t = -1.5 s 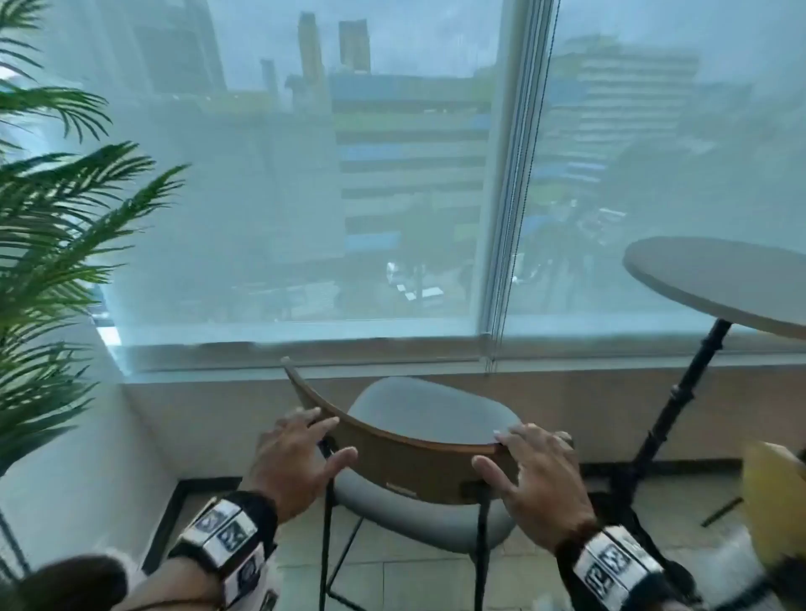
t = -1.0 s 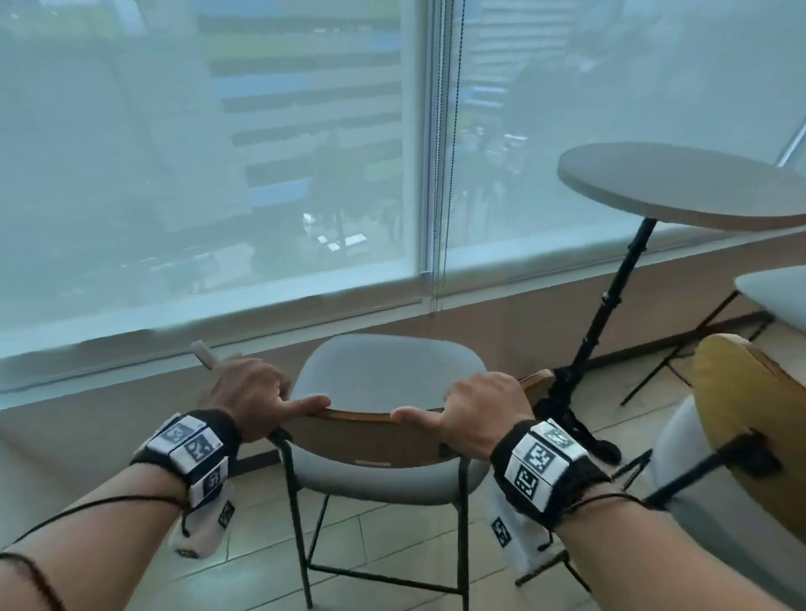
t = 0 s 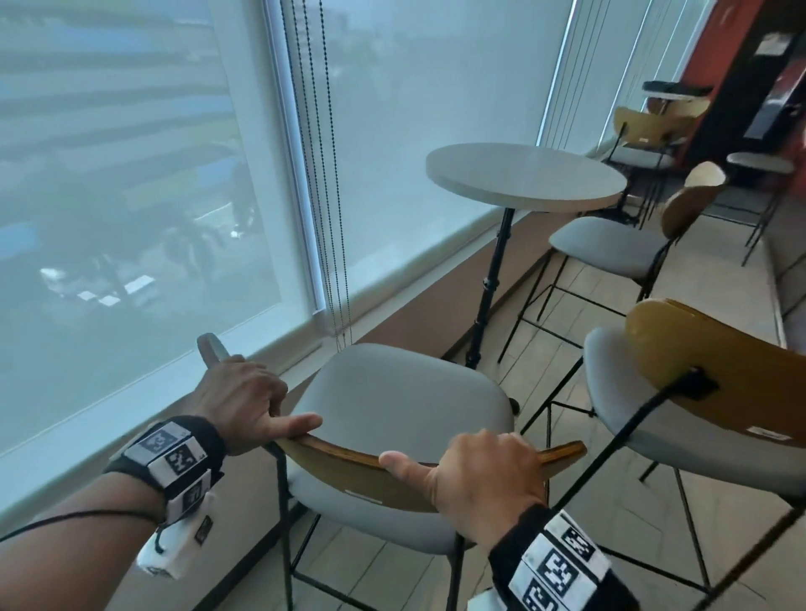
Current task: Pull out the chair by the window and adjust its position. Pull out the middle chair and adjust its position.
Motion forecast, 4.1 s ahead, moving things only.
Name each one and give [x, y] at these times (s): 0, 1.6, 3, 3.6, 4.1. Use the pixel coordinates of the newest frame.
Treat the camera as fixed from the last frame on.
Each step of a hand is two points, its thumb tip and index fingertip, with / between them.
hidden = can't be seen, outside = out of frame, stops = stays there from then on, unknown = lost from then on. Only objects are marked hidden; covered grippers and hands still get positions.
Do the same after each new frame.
gray bar chair with wooden backrest: [401, 441] [353, 398] stops
gray bar chair with wooden backrest: [699, 409] [699, 409] [758, 395] [750, 394] [714, 380]
left hand: [319, 414]/[260, 418] outside outside outside outside
right hand: [382, 467]/[467, 492] outside outside outside outside

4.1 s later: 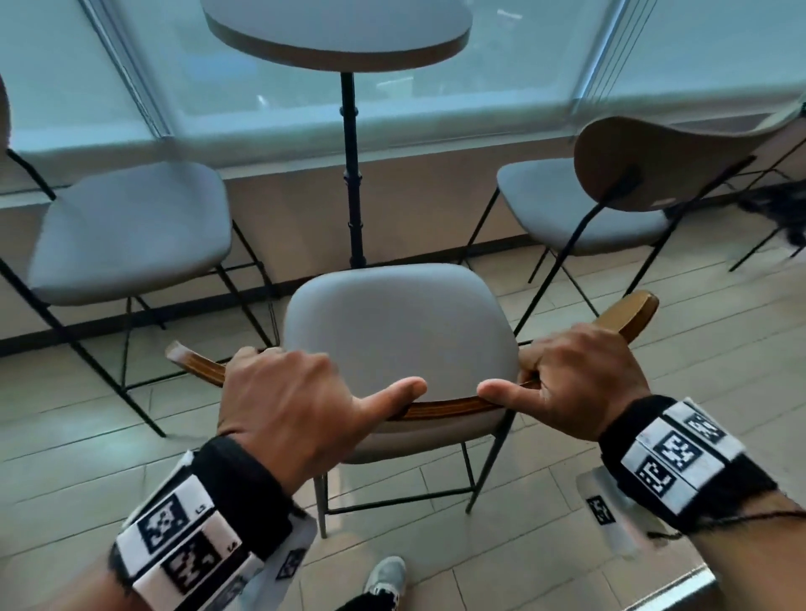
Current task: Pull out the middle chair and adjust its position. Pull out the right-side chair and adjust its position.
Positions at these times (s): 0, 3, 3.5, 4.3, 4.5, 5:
gray bar chair with wooden backrest: [397, 359] [443, 307] stops
gray bar chair with wooden backrest: [582, 205] [582, 205] [582, 210] [588, 190] [581, 190] [551, 186]

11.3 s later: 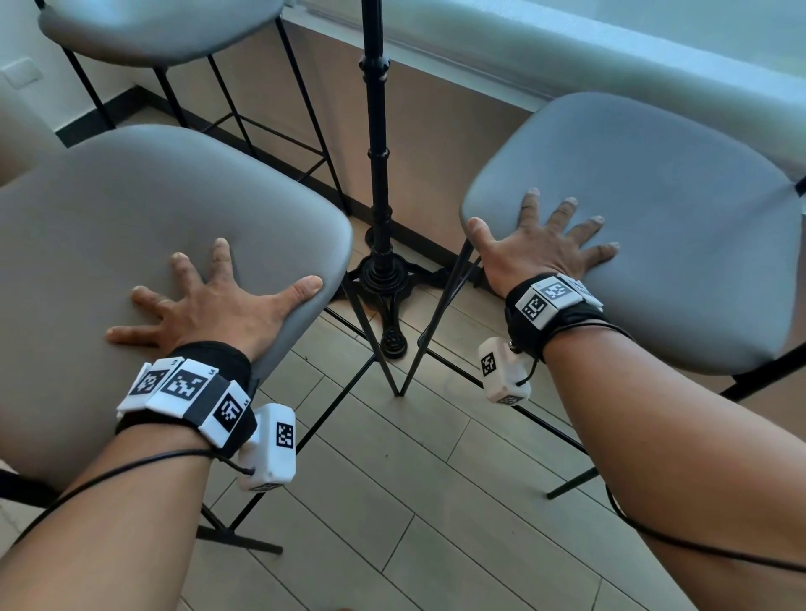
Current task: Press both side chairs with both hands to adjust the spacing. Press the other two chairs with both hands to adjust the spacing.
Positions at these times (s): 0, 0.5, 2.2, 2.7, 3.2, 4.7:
gray bar chair with wooden backrest: [157, 25] [157, 25] [157, 25] [157, 25] [159, 21] [184, 33]
gray bar chair with wooden backrest: [161, 290] [150, 300] stops

